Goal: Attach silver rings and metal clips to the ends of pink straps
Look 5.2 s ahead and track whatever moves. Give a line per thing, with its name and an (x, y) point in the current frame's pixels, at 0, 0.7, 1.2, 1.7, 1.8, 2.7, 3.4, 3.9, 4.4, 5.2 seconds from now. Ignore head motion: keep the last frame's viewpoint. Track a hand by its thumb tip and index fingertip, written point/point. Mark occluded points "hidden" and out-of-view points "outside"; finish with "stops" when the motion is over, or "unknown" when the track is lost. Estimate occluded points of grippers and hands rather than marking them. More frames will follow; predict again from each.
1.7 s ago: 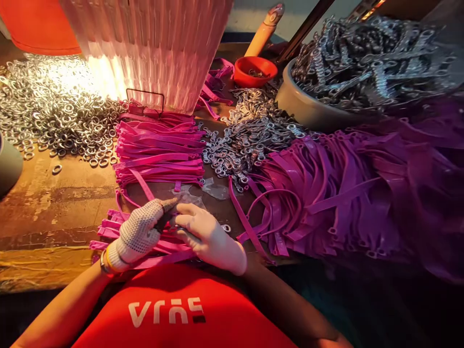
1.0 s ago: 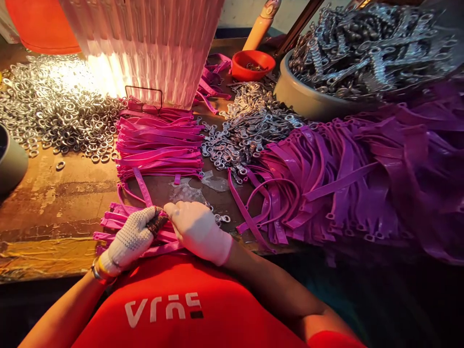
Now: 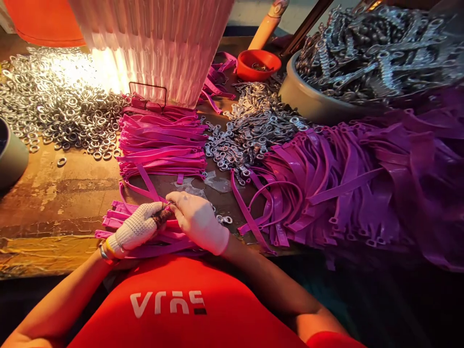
pink strap: (149, 184) (143, 187) (166, 215) hidden hidden hidden hidden hidden hidden hidden
pink strap: hidden hidden hidden hidden hidden hidden (152, 170) (142, 175) (146, 209) (161, 213)
silver metal clip: (168, 205) (172, 219) hidden hidden hidden hidden hidden hidden hidden hidden
silver metal clip: hidden hidden hidden (223, 151) (227, 154) (177, 216) (195, 189) (189, 190) (178, 209) (199, 212)
silver ring: hidden hidden hidden hidden hidden (174, 216) (190, 186) (185, 190) (174, 209) hidden
left hand: (169, 215)/(167, 224) (165, 220)/(169, 227) (132, 189)/(144, 191) (179, 207)/(183, 199) (176, 208)/(179, 202) (177, 211)/(168, 223) (183, 151)/(186, 149) (182, 179)/(176, 189) (173, 217)/(175, 222) unknown
right hand: (172, 205)/(166, 199) (175, 223)/(181, 216) (198, 188)/(207, 189) (224, 161)/(225, 153) (228, 163)/(230, 154) (178, 218)/(179, 221) (197, 190)/(191, 193) (191, 192)/(181, 183) (178, 213)/(175, 200) (193, 217)/(202, 214)

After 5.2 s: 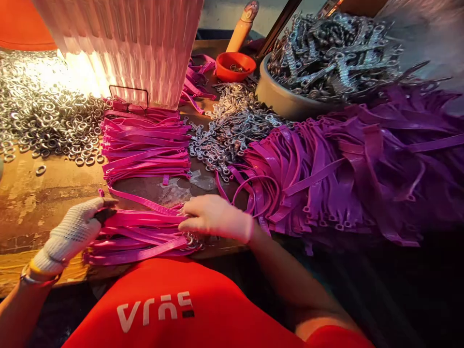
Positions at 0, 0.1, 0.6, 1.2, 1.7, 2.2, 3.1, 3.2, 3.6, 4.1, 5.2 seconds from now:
silver metal clip: hidden hidden (200, 169) (162, 205) (164, 205) (171, 203) (159, 204) (160, 209) (157, 212) (150, 210) (158, 214)
right hand: (178, 218)/(188, 214) (191, 188)/(198, 188) (199, 171)/(195, 169) (160, 209)/(153, 202) (160, 209)/(156, 200) (166, 208)/(165, 197) (159, 209)/(155, 200) (156, 213)/(151, 206) (158, 215)/(160, 219) (146, 215)/(143, 219) (157, 219)/(148, 212)

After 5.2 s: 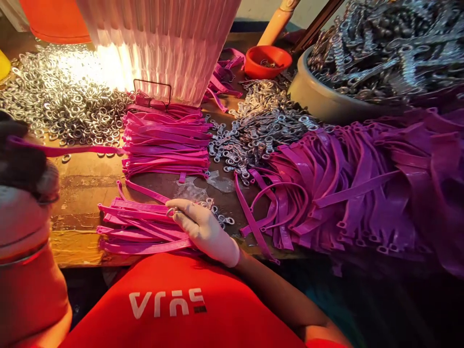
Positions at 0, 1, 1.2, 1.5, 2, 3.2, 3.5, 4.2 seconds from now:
pink strap: (69, 151) (204, 188) (203, 189) (197, 191) (165, 208) hidden hidden hidden
silver metal clip: (175, 210) (184, 206) (182, 207) (180, 218) (203, 210) hidden hidden hidden
silver metal clip: hidden hidden hidden hidden hidden (181, 210) (181, 208) (195, 177)
silver ring: (170, 213) (179, 205) hidden hidden hidden hidden hidden hidden
left hand: (54, 157)/(29, 132) (173, 209)/(172, 218) (173, 213)/(172, 220) (168, 224)/(174, 228) (138, 207)/(143, 200) (181, 205)/(173, 219) (179, 215)/(175, 219) (202, 177)/(190, 187)
right hand: (174, 215)/(165, 207) (179, 211)/(175, 196) (180, 214)/(181, 204) (176, 224)/(182, 218) (194, 213)/(209, 208) (186, 210)/(179, 207) (184, 210)/(175, 206) (202, 184)/(194, 180)

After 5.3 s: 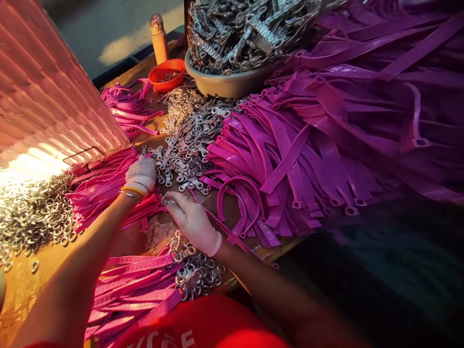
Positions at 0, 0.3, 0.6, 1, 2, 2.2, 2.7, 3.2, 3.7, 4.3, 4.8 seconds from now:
pink strap: (116, 181) (122, 199) (126, 214) (134, 217) (132, 268) (136, 262) hidden hidden hidden hidden hidden
silver metal clip: (169, 200) (157, 216) (155, 234) (150, 244) (174, 254) hidden hidden hidden hidden hidden hidden
silver metal clip: hidden hidden hidden hidden hidden hidden (181, 174) (142, 264) (145, 264) (165, 214) (161, 219)
silver ring: (165, 200) (154, 220) hidden hidden hidden hidden hidden hidden hidden hidden hidden
silver ring: hidden hidden hidden hidden hidden hidden hidden (141, 274) (139, 270) (161, 214) (157, 222)
left hand: (153, 166)/(157, 167) (147, 203)/(148, 207) (153, 233)/(148, 250) (150, 257)/(154, 261) (103, 293)/(108, 273) (109, 262)/(124, 256) (124, 269)/(131, 269) (134, 275)/(132, 246) (140, 278)/(142, 261) unknown
right hand: (171, 202)/(165, 196) (162, 220)/(154, 215) (161, 235)/(154, 234) (155, 245)/(150, 240) (168, 251)/(180, 239) (176, 178)/(183, 171) (181, 175)/(182, 174) (145, 268)/(129, 263) (146, 270)/(157, 274) (160, 221)/(166, 230) (162, 225)/(155, 220)

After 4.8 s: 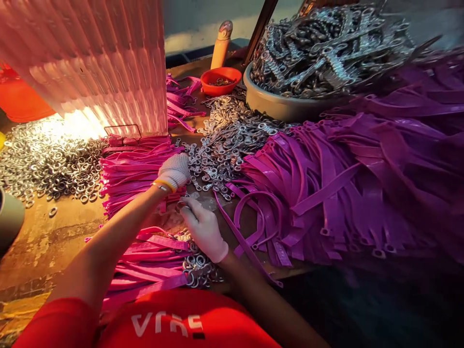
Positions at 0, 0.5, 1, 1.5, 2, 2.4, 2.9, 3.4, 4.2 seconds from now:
pink strap: (145, 171) (139, 210) (135, 214) (134, 215) (118, 247) (118, 247) (118, 247) hidden hidden
silver metal clip: (183, 203) (157, 223) (160, 235) hidden hidden hidden hidden hidden hidden
silver metal clip: hidden hidden hidden hidden hidden (194, 186) (154, 238) (154, 240) (176, 221)
silver ring: hidden hidden hidden hidden hidden hidden (143, 248) (155, 237) (171, 220)
left hand: (186, 173)/(187, 170) (153, 223)/(148, 238) (157, 242)/(159, 248) (148, 251)/(156, 255) (124, 236)/(135, 232) (136, 249)/(145, 237) (143, 242)/(141, 255) (150, 237)/(146, 254) (170, 186)/(170, 183)
right hand: (184, 208)/(177, 203) (164, 229)/(157, 224) (161, 241)/(156, 226) (160, 253)/(166, 242) (192, 193)/(196, 190) (196, 187)/(195, 186) (150, 248)/(148, 234) (154, 245)/(154, 248) (175, 225)/(167, 218)

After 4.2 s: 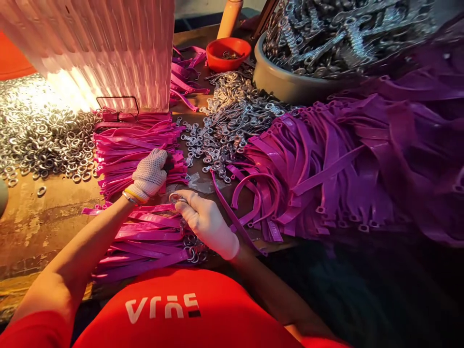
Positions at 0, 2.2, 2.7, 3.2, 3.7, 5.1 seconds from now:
pink strap: (134, 169) (145, 226) hidden hidden hidden hidden
pink strap: hidden (132, 191) (132, 191) (132, 191) (132, 191) (123, 212)
silver metal clip: (178, 199) (181, 216) hidden hidden hidden hidden
silver metal clip: hidden hidden hidden (191, 173) (155, 225) (162, 213)
right hand: (177, 202)/(168, 197) (174, 232)/(185, 225) (205, 170)/(204, 168) (193, 178)/(189, 176) (157, 228)/(153, 225) (169, 216)/(160, 209)

